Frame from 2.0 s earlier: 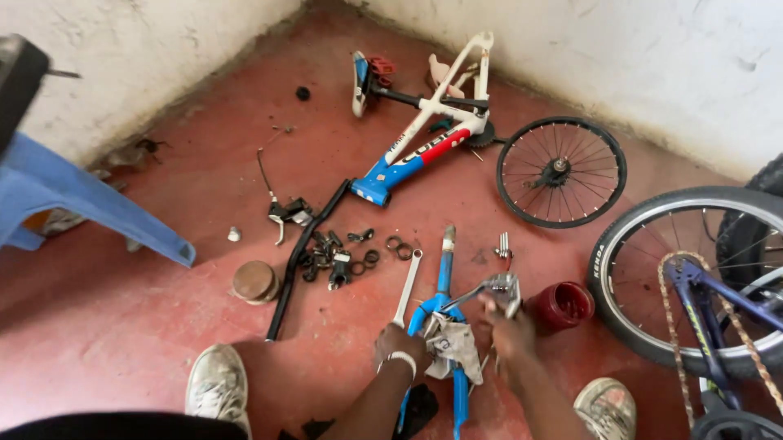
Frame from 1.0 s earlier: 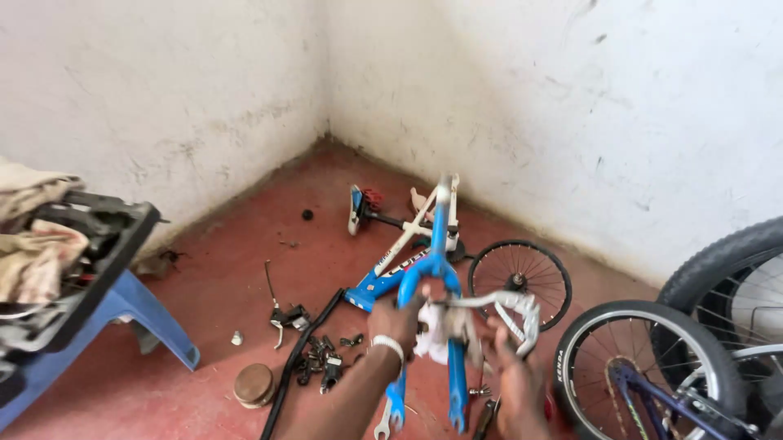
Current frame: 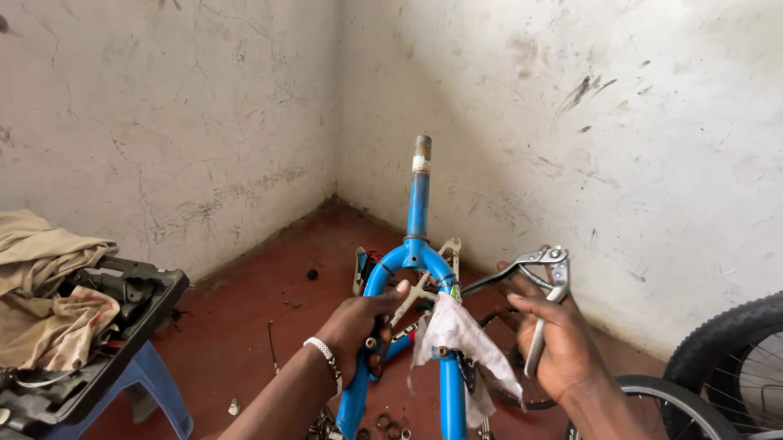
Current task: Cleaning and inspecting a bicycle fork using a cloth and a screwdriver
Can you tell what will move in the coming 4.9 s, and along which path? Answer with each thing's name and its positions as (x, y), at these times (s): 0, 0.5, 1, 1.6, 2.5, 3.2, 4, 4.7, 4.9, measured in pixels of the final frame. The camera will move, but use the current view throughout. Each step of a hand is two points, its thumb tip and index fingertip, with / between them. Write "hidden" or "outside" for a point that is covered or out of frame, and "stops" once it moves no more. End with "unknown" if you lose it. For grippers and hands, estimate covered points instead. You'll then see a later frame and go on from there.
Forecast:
blue bicycle fork: (414, 255) (420, 254) (433, 266) (432, 280) (437, 302) (456, 278) (454, 282) (449, 289) (447, 293)
stained white cloth: (460, 337) (448, 329) (449, 340) (438, 351) (435, 375) (462, 355) (484, 350) (477, 360) (474, 361)
silver pliers: (544, 270) (486, 291) (489, 301) (485, 317) (474, 343) (514, 307) (511, 305) (504, 317) (495, 318)
left hand: (410, 279)/(383, 319) (409, 298)/(407, 312) (419, 307)/(403, 318) (417, 323)/(407, 325) (440, 345)/(425, 346) (457, 309)/(447, 321) (467, 339)/(453, 317) (475, 350)/(464, 328) (473, 353)/(461, 333)
right hand: (513, 304)/(536, 264) (515, 315)/(487, 258) (530, 325)/(482, 265) (524, 322)/(471, 286) (501, 342)/(480, 333) (487, 315)/(480, 311) (508, 322)/(511, 293) (550, 341)/(499, 285) (541, 346)/(492, 288)

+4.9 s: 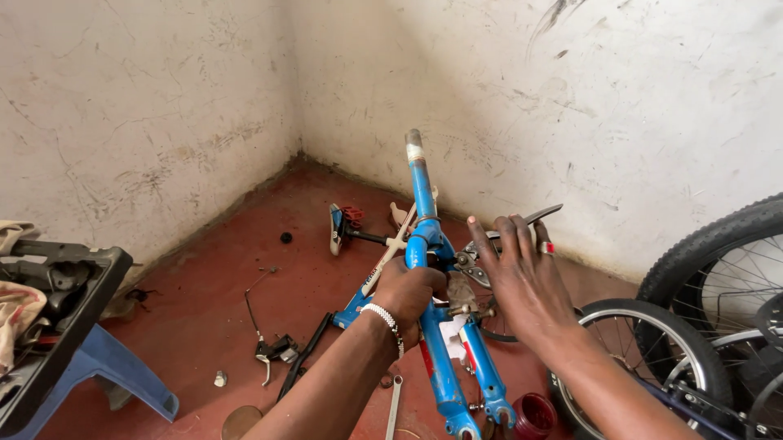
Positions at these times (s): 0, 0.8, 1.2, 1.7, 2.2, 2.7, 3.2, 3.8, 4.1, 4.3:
blue bicycle fork: (426, 238) (436, 259) (429, 260) (443, 249) (453, 242) (444, 240) (450, 238) (462, 249) (456, 249) (451, 245)
stained white cloth: (459, 306) (458, 328) (457, 331) (475, 322) (485, 317) (477, 312) (486, 312) (485, 331) (474, 336) (473, 333)
silver pliers: (478, 259) (476, 294) (496, 260) (506, 258) (516, 252) (561, 242) (515, 243) (522, 260) (507, 263) (496, 255)
left hand: (457, 297)/(443, 278) (452, 324)/(443, 300) (455, 317)/(441, 299) (463, 312)/(446, 282) (479, 305)/(463, 274) (459, 306)/(444, 277) (467, 303)/(461, 273) (481, 316)/(471, 278) (473, 318)/(456, 276) (469, 315)/(449, 271)
right hand: (526, 282)/(473, 229) (498, 292)/(495, 290) (490, 273)/(493, 279) (479, 270)/(475, 259) (496, 264)/(492, 254) (543, 256)/(548, 261) (482, 255)/(485, 248) (486, 278)/(486, 268) (450, 284)/(459, 274) (466, 268)/(477, 258)

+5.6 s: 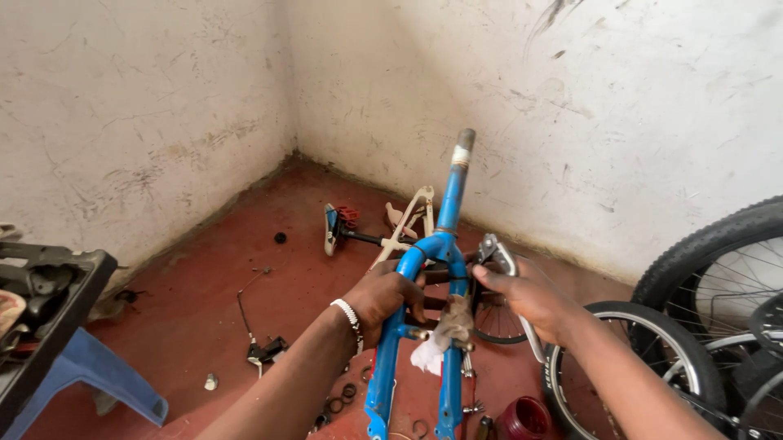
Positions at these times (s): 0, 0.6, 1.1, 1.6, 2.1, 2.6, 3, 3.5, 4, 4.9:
blue bicycle fork: (438, 248) (448, 243) (459, 260) (459, 262) (462, 265) (460, 266) (464, 263) (458, 258) (452, 271) (441, 246)
stained white cloth: (445, 334) (468, 329) (475, 352) (479, 353) (478, 353) (468, 354) (469, 352) (464, 346) (452, 343) (433, 337)
silver pliers: (499, 259) (503, 274) (508, 295) (505, 288) (524, 275) (511, 286) (514, 290) (518, 282) (504, 275) (505, 264)
left hand: (428, 319)/(432, 286) (433, 311)/(427, 271) (446, 330)/(442, 288) (452, 329)/(444, 292) (470, 334)/(467, 298) (466, 335)/(461, 303) (468, 334)/(466, 300) (471, 325)/(465, 292) (480, 282)/(467, 293) (440, 254)/(424, 277)
right hand: (472, 271)/(469, 263) (534, 299)/(494, 250) (546, 292)/(501, 276) (511, 295)/(521, 300) (487, 284)/(491, 279) (472, 304)/(479, 295) (474, 314)/(478, 302) (478, 281)/(484, 287) (457, 277)/(457, 274) (476, 295)/(483, 266)

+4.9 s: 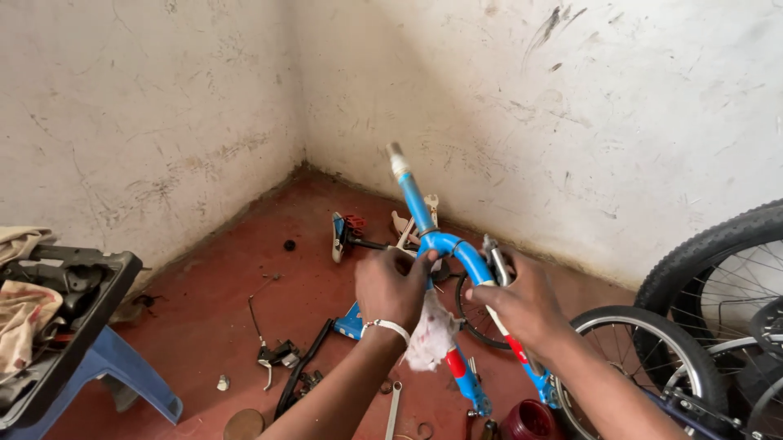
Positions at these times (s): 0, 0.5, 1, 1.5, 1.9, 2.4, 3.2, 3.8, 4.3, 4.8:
blue bicycle fork: (437, 246) (434, 242) (456, 261) (452, 274) (452, 281) (449, 280) (451, 260) (443, 254) (472, 276) (464, 285)
stained white cloth: (429, 331) (446, 337) (436, 367) (442, 380) (444, 387) (445, 384) (452, 365) (452, 357) (456, 380) (452, 388)
silver pliers: (497, 262) (507, 259) (499, 282) (492, 293) (487, 305) (491, 299) (506, 297) (530, 309) (504, 253) (505, 256)
left hand: (435, 253)/(421, 275) (445, 272)/(436, 288) (467, 303)/(449, 307) (470, 316)/(458, 319) (467, 322)/(457, 315) (461, 320)/(454, 320) (452, 299)/(446, 302) (450, 294)/(443, 297) (484, 318)/(477, 310) (475, 326)/(466, 316)
right hand: (470, 291)/(476, 264) (476, 255)/(482, 280) (531, 313)/(501, 267) (518, 306)/(485, 269) (508, 308)/(490, 286) (509, 316)/(514, 325) (505, 315)/(506, 320) (531, 338)/(534, 335) (465, 258)/(471, 260) (496, 278)/(501, 282)

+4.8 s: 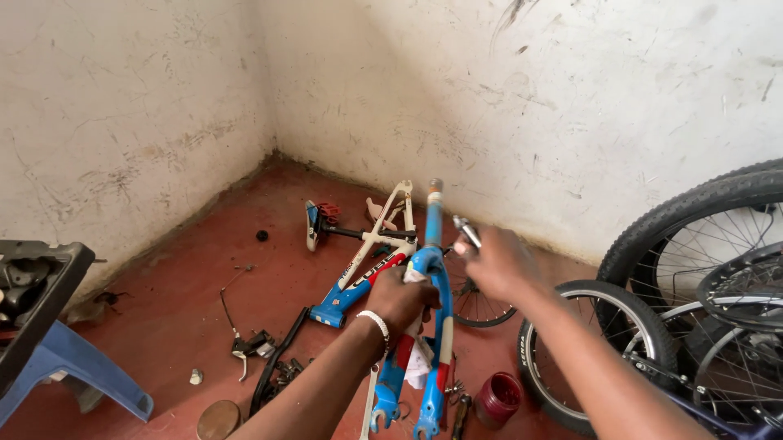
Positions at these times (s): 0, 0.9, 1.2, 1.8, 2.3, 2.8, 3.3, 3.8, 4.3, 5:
blue bicycle fork: (428, 262) (359, 244) (295, 257) outside outside outside (351, 148) (417, 166) (409, 170) (416, 184)
stained white cloth: (418, 361) (383, 318) (284, 316) (19, 311) outside outside (370, 267) (411, 248) (389, 241) (401, 261)
silver pliers: (467, 232) (409, 213) (271, 219) outside outside outside outside stops
left hand: (439, 301)/(431, 292) (390, 233)/(379, 248) (229, 160)/(290, 203) outside outside outside (356, 212)/(339, 215) (387, 192)/(387, 243) (364, 213)/(342, 228) (376, 219)/(386, 252)
right hand: (459, 254)/(465, 258) (393, 217)/(400, 196) (296, 234)/(256, 187) (37, 206)/outside outside (57, 197)/(45, 253) (438, 192)/(421, 239) (490, 199)/(466, 242) (471, 202)/(468, 241) (460, 213)/(451, 247)

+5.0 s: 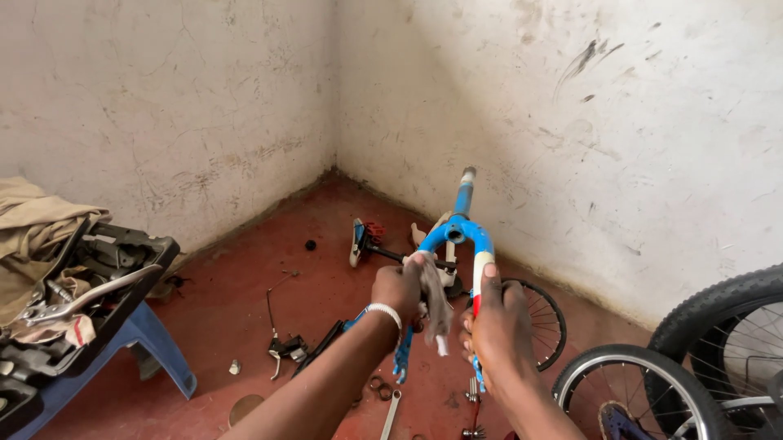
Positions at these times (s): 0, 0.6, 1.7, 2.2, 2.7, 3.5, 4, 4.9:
blue bicycle fork: (456, 230) (456, 221) (464, 212) (452, 225) (444, 221) (430, 227) (447, 236) (426, 237)
stained white cloth: (433, 299) (439, 317) (457, 277) (460, 298) (457, 282) (468, 332) (470, 325) (460, 331)
left hand: (415, 255)/(420, 288) (419, 259)/(432, 294) (444, 251)/(439, 261) (452, 244)/(450, 271) (398, 213)/(411, 216) (394, 219)/(434, 257) (423, 240)/(440, 282) (399, 237)/(424, 280)
right hand: (494, 265)/(482, 296) (499, 259)/(492, 293) (510, 281)/(504, 284) (522, 259)/(513, 261) (556, 250)/(537, 284) (469, 279)/(512, 269) (480, 250)/(480, 297) (466, 266)/(468, 313)

